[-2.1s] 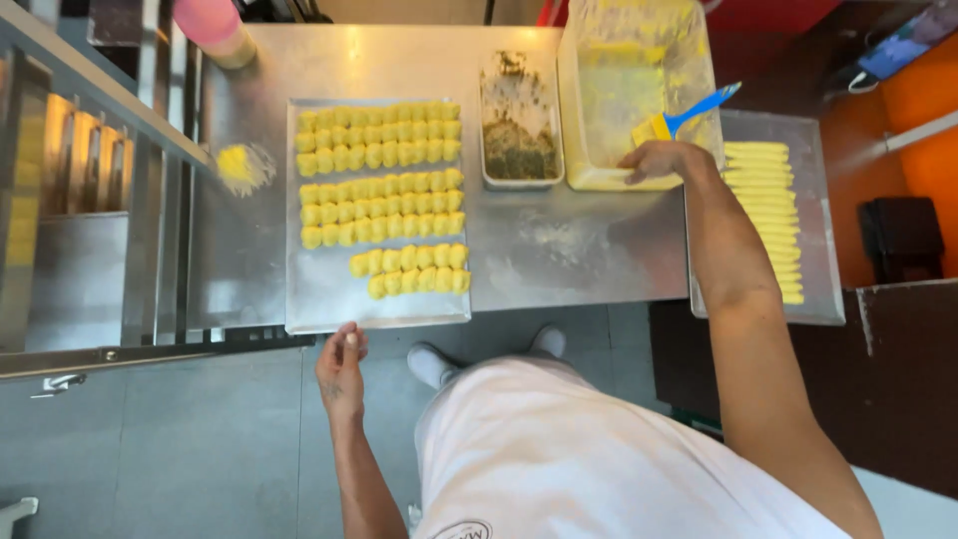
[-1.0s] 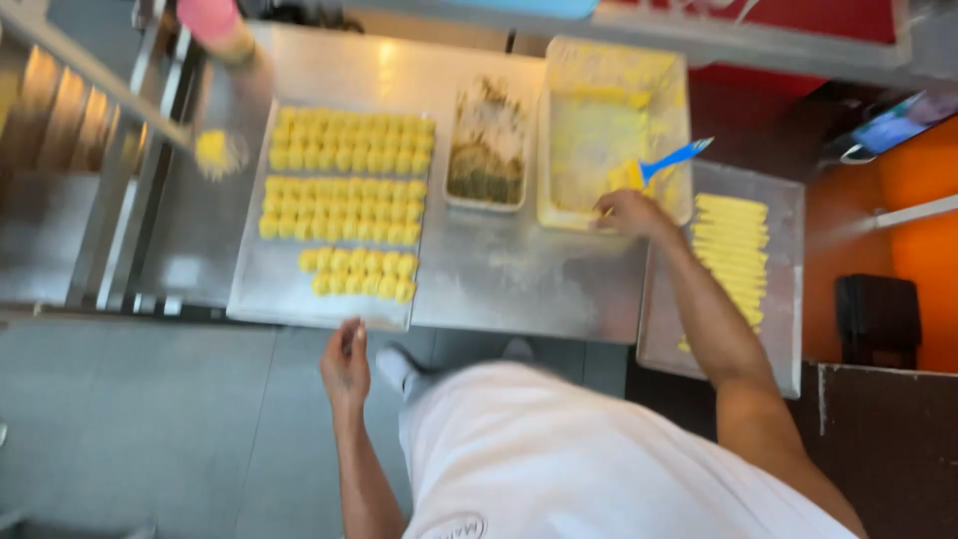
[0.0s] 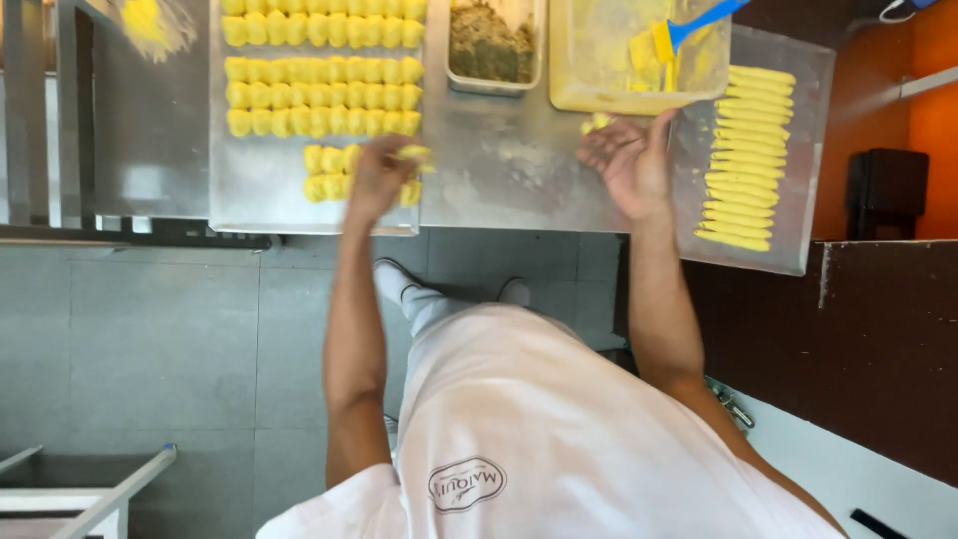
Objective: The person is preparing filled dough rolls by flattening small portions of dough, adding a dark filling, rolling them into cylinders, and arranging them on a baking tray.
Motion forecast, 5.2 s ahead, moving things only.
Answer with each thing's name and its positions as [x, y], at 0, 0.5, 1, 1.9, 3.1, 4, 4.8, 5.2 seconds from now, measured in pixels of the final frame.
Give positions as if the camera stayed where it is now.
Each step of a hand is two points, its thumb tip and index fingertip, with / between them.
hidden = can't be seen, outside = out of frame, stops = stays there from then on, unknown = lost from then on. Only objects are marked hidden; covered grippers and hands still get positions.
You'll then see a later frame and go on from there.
yellow dough piece: [415, 154] [541, 188] [534, 212] [550, 190] [550, 181] [522, 180] [527, 185] [533, 189]
left hand: [420, 156]/[419, 145] [545, 186]/[545, 178] [543, 210]/[545, 199] [540, 184]/[545, 174] [550, 184]/[546, 170] [405, 248]/[396, 227] [536, 183]/[536, 160] [538, 176]/[523, 168]
right hand: [671, 112]/[603, 126] [631, 149]/[626, 131] [612, 97]/[607, 82] [559, 231]/[564, 201] [532, 209]/[546, 180] [543, 219]/[558, 189] [561, 215]/[577, 187] [529, 180]/[548, 168]

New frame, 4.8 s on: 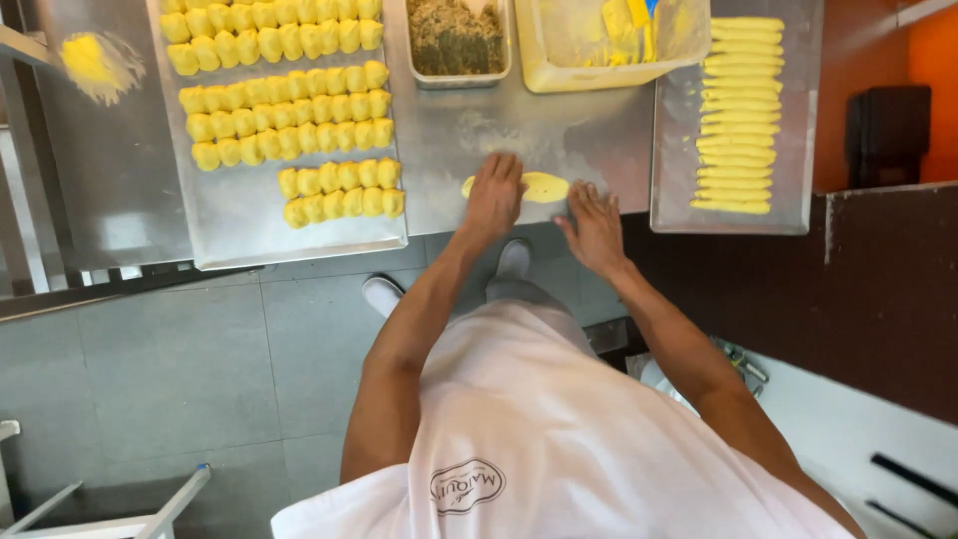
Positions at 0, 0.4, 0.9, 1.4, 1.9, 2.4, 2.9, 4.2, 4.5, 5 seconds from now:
yellow dough piece: [516, 187] [523, 190] [513, 181] [511, 176] [511, 176] [515, 175] [511, 168] [513, 177] stops
portion of dark filling: hidden hidden hidden hidden [482, 68] [487, 115] [491, 158] [506, 168] stops
left hand: [525, 187]/[522, 164] [526, 179]/[510, 172] [500, 130]/[475, 111] [487, 123]/[457, 85] [479, 124]/[455, 92] [406, 255]/[400, 233] [429, 281]/[427, 259] [292, 163]/[301, 146] [366, 251]/[370, 239] [423, 236]/[429, 220]
right hand: [555, 218]/[568, 187] [517, 185]/[535, 171] [500, 163]/[513, 118] [465, 90]/[455, 47] [479, 87]/[465, 66] [513, 185]/[493, 160] [530, 199]/[505, 172] [498, 81]/[493, 81] [498, 121]/[499, 87] [525, 205]/[542, 165]

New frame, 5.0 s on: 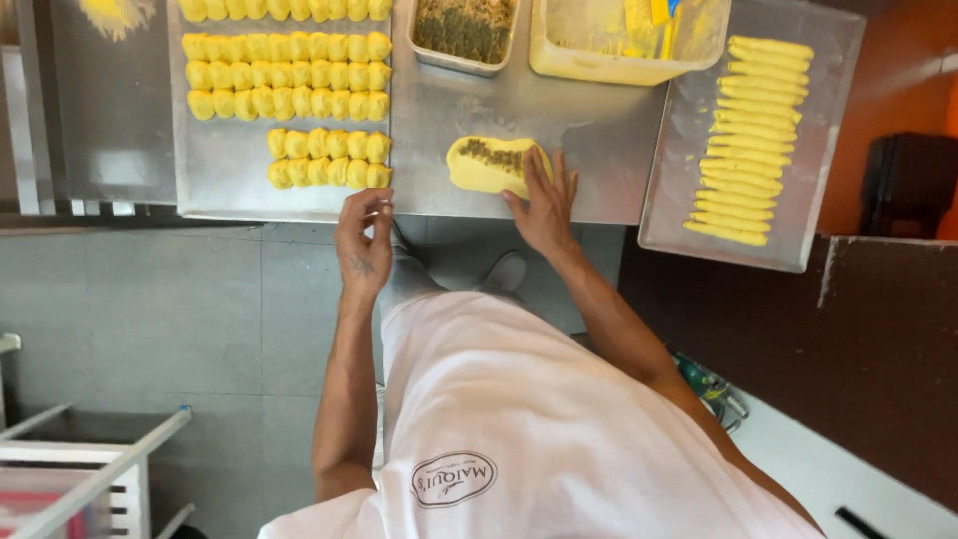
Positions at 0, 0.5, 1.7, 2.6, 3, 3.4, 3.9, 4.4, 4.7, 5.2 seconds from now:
left hand: [380, 205]/[387, 190] [263, 143]/[271, 128] [368, 158]/[378, 149] [376, 172]/[379, 162] [411, 149]/[415, 137] [398, 158]/[404, 146] [447, 185]/[454, 178] [448, 204]/[450, 193] [411, 199]/[415, 185] [322, 187]/[330, 173]
right hand: [504, 192]/[526, 153] [481, 185]/[505, 161] [453, 170]/[486, 143] [455, 192]/[482, 148] [475, 188]/[499, 152] [488, 183]/[511, 146] [506, 210]/[532, 173] [538, 213]/[562, 177] [495, 208]/[515, 171] [437, 165]/[467, 134]

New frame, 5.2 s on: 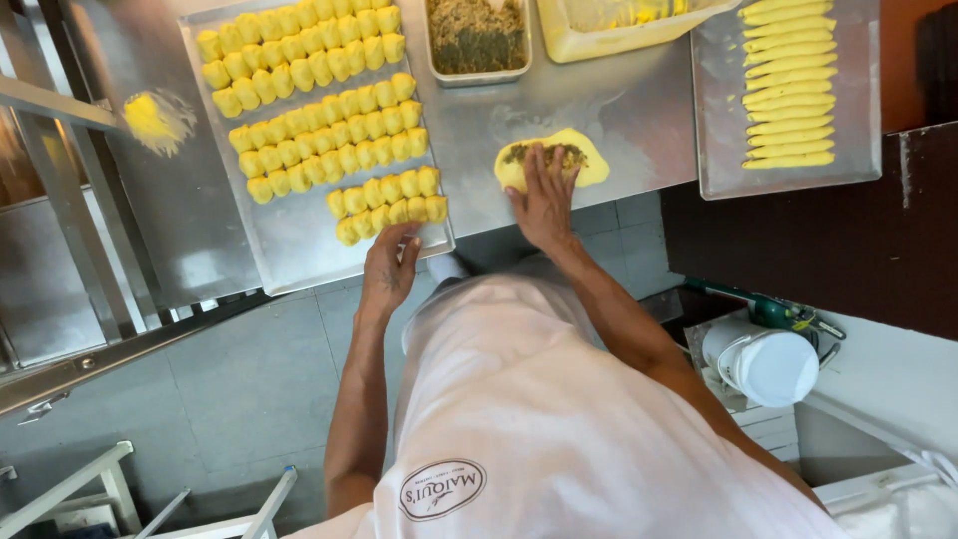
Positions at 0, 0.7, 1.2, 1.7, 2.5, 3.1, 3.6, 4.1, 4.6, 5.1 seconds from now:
yellow dough piece: [551, 162] [554, 161] [574, 160] [577, 161] [582, 177] [591, 187] [713, 178] [827, 146] [796, 153] [796, 153]
portion of dark filling: [543, 156] [556, 155] [611, 151] [613, 157] hidden hidden hidden hidden hidden hidden
left hand: [418, 241]/[420, 226] [517, 150]/[500, 124] [561, 181]/[532, 155] [577, 201]/[546, 169] [586, 216]/[563, 191] [582, 223]/[573, 190] [690, 191]/[695, 173] [810, 153]/[809, 141] [683, 173]/[686, 155] [284, 257]/[280, 251]
right hand: [505, 189]/[528, 152] [587, 183]/[640, 136] [625, 215]/[617, 183] [642, 199]/[638, 179] [603, 197]/[583, 179] [619, 190]/[600, 168] [736, 177]/[733, 160] [853, 152]/[860, 140] [792, 111]/[815, 73] [608, 40]/[589, 21]

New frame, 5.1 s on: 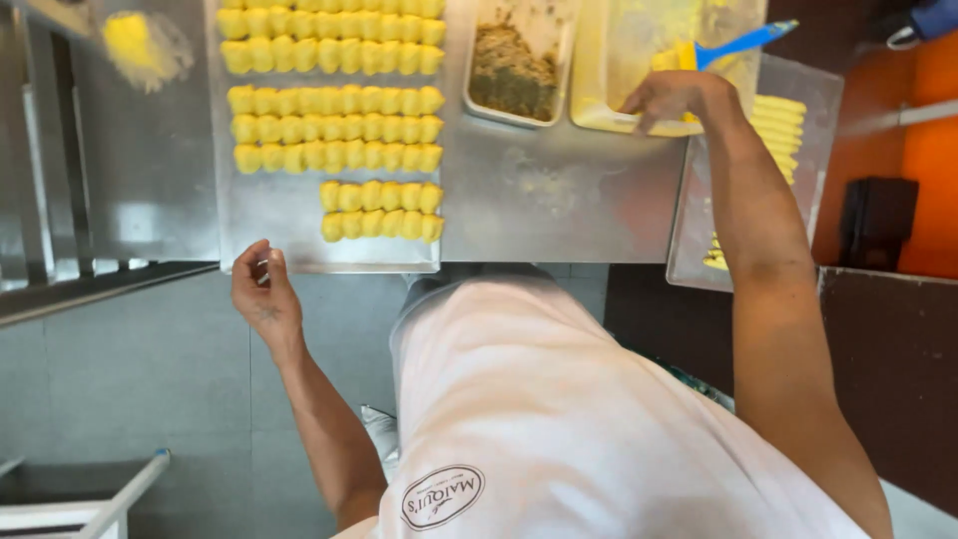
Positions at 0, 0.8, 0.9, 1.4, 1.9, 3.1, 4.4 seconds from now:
yellow dough piece: [332, 228] [442, 243] [523, 239] [565, 222] [567, 223] [551, 232] [548, 235]
left hand: [277, 252]/[273, 243] [473, 246]/[464, 237] [528, 240]/[523, 226] [556, 212]/[560, 207] [553, 217]/[551, 206] [505, 236]/[496, 225] [559, 208]/[565, 198]
right hand: [641, 134]/[625, 109] [762, 158]/[696, 168] [736, 193]/[676, 199] [568, 266]/[573, 237] [587, 280]/[594, 247] [560, 274]/[577, 239] [549, 287]/[560, 247]

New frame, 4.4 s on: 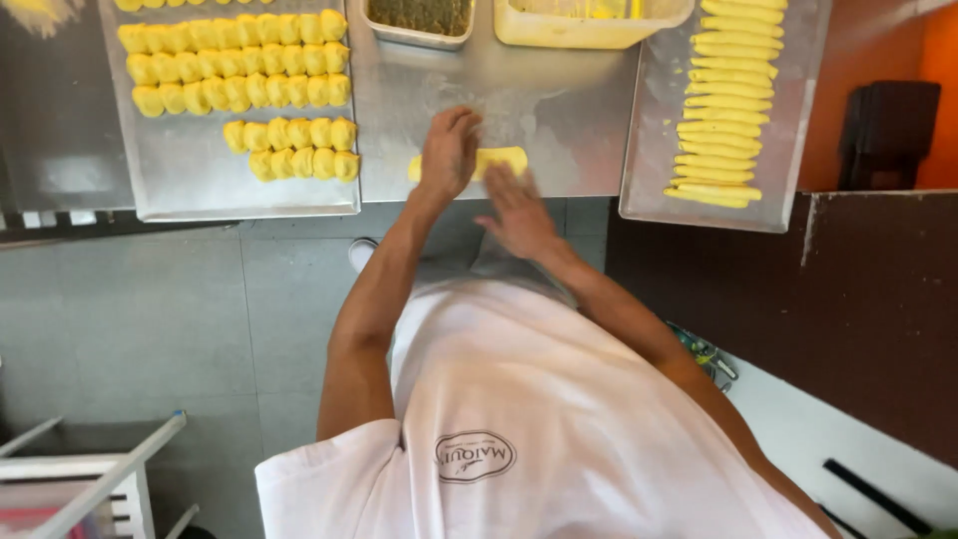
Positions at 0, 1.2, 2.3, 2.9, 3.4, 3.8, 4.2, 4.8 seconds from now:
yellow dough piece: [476, 165] [472, 154] [472, 154] [467, 149] [460, 146] [449, 148] [452, 152] [470, 150]
portion of dark filling: hidden hidden [454, 49] [442, 130] [455, 138] [445, 137] [450, 144] [465, 143]
left hand: [476, 130]/[481, 118] [429, 91]/[406, 68] [366, 93]/[371, 78] [276, 293]/[274, 280] [351, 270]/[351, 258] [293, 194]/[293, 183] [187, 121]/[195, 115] [197, 201]/[209, 190]
right hand: [473, 219]/[480, 174] [444, 86]/[452, 49] [461, 90]/[434, 48] [441, 172]/[419, 144] [525, 179]/[492, 160] [471, 154]/[445, 139] [442, 125]/[432, 122] [471, 28]/[482, 34]

